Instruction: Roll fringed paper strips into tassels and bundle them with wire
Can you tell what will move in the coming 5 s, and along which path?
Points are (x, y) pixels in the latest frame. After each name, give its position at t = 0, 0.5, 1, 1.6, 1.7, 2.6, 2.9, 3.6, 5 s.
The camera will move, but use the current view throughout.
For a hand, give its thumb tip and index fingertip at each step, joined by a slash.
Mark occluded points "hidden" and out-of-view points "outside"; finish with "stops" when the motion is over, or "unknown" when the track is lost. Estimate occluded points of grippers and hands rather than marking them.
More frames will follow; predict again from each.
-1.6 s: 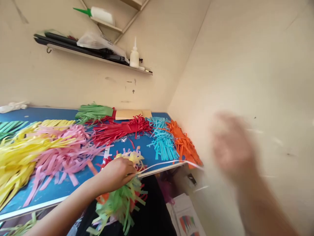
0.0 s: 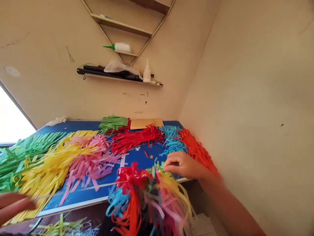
multicolored paper tassel bundle: (150, 197) (153, 198) (149, 201) (155, 202) (153, 199) (154, 183) (156, 186) (145, 166) (137, 191)
white string: (105, 186) (150, 184) (182, 183) (151, 182) (152, 178) hidden hidden hidden (146, 177)
right hand: (162, 165)/(164, 167) (149, 172)/(148, 173) (204, 165)/(200, 161) (167, 187)/(170, 188) (168, 182)/(171, 184) (168, 167)/(167, 168) (165, 167)/(165, 168) (153, 161)/(153, 173) (150, 175)/(149, 185)

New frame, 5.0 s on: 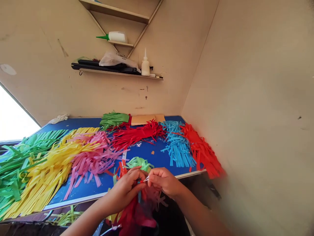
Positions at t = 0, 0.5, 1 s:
multicolored paper tassel bundle: (137, 193) (90, 212) outside
white string: (146, 179) (116, 191) (146, 195)
right hand: (150, 178)/(150, 187) (159, 193)/(166, 201) (195, 201)/(187, 182)

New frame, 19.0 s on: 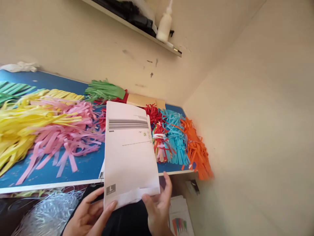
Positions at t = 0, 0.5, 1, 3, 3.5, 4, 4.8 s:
flat white packaging box: (130, 154) (139, 152) (144, 204) hidden hidden (153, 226) (150, 208)
tan cardboard sheet: (159, 104) (159, 104) (159, 104) (157, 93) (150, 71) (165, 210) (140, 182)
left hand: (112, 203)/(104, 189) (123, 195)/(123, 193) (132, 189)/(121, 198) unknown
right hand: (145, 191)/(159, 174) (148, 189)/(137, 189) outside/(144, 201) (151, 95)/(153, 99) (159, 80)/(158, 85) (173, 200)/(173, 197) (153, 180)/(145, 180)

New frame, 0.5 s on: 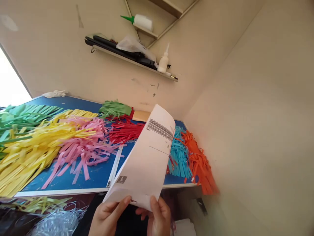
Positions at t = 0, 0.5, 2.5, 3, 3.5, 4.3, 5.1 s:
flat white packaging box: (145, 161) (149, 202) hidden hidden (158, 226) (155, 209) (151, 193)
tan cardboard sheet: (163, 119) (163, 119) (159, 110) (154, 96) (166, 205) (146, 184) (152, 162)
left hand: (131, 198)/(131, 199) (140, 187)/(131, 197) unknown
right hand: (152, 194)/(143, 196) outside/(150, 198) (155, 112)/(157, 115) (161, 101)/(160, 105) (173, 198)/(173, 196) (157, 183)/(150, 182) (151, 186)/(152, 187)

